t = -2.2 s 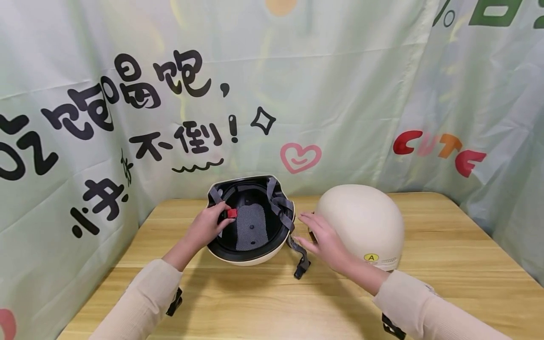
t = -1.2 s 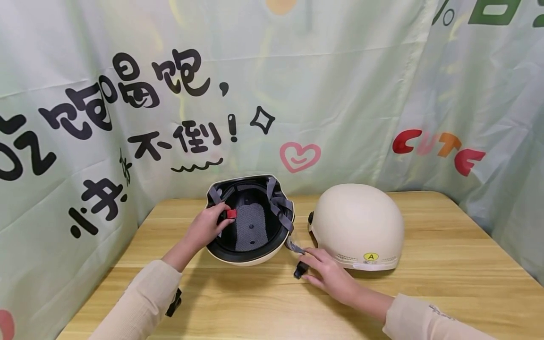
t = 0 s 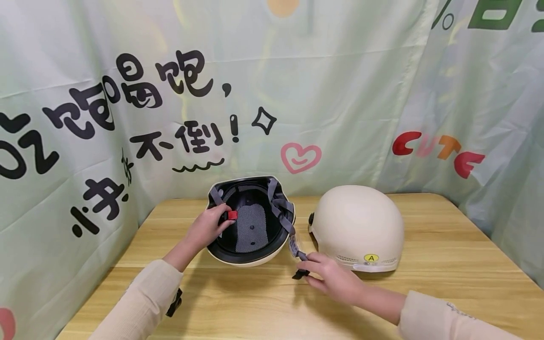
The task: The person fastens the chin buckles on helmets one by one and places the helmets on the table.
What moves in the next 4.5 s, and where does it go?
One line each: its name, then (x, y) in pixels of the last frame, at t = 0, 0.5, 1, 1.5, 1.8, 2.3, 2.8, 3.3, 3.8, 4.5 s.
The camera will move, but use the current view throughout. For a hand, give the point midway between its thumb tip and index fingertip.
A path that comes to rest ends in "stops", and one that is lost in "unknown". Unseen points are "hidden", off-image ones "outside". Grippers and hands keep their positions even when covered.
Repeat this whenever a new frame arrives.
right hand: (305, 275) (295, 251) (284, 220) (268, 196) (262, 198) (261, 200) (259, 208) (255, 210) stops

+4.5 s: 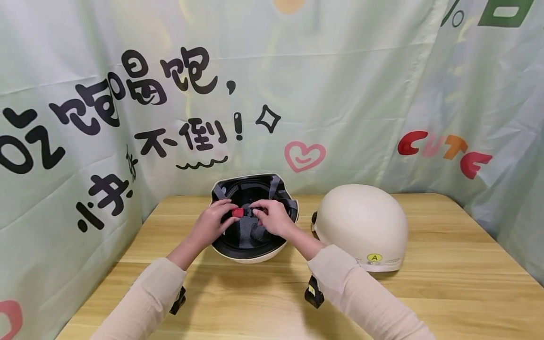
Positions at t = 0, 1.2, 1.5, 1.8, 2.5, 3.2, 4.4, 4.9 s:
right hand: (255, 210) (255, 218) stops

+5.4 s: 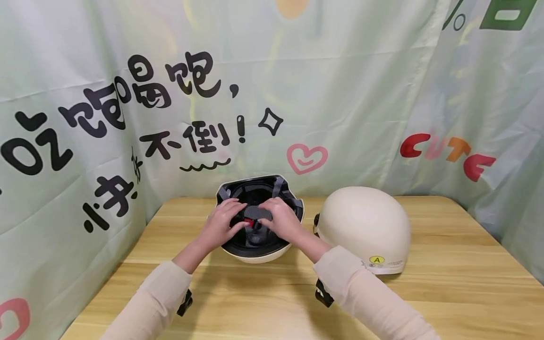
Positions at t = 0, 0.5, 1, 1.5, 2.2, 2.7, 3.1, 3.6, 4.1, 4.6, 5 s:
cream helmet with chin strap: (258, 219) (257, 219) (256, 220) (255, 219) (257, 220) (258, 226) (260, 227) (259, 225) (261, 224) (262, 212) (261, 205)
left hand: (251, 216) (240, 197) (221, 196) (230, 193) (225, 195) (230, 193) (232, 196) (231, 191) (232, 190) (231, 187) (227, 189)
right hand: (263, 214) (280, 184) (293, 184) (289, 190) (290, 193) (293, 196) (295, 196) (293, 198) (293, 194) (296, 182) (297, 182)

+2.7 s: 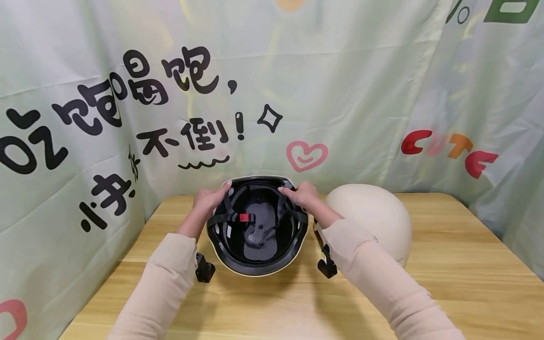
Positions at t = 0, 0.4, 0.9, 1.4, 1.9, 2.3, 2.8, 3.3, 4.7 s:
cream helmet with chin strap: (258, 225) (259, 225) (258, 223) (260, 222) (261, 210) (260, 203) stops
left hand: (229, 191) (231, 194) (230, 189) (230, 188) (230, 186) (226, 187) (225, 188) (219, 201) (223, 209)
right hand: (293, 194) (295, 194) (292, 197) (293, 192) (295, 180) (296, 181) (296, 183) (291, 191) (299, 200)

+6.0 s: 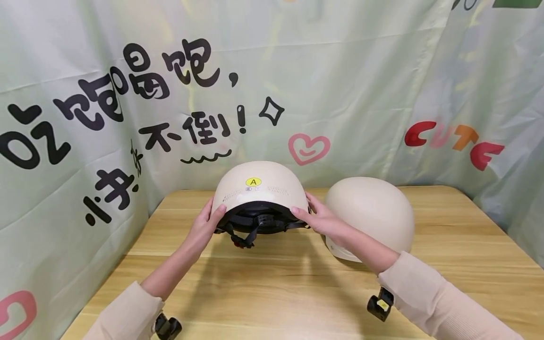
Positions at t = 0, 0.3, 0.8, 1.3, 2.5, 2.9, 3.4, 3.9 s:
cream helmet with chin strap: (260, 197) (261, 197) (260, 201) (258, 208) (257, 220) (257, 227) (255, 224) (255, 222)
left hand: (223, 199) (226, 198) (231, 210) (229, 217) (231, 231) stops
right hand: (300, 199) (299, 200) (300, 209) (295, 217) (291, 229) stops

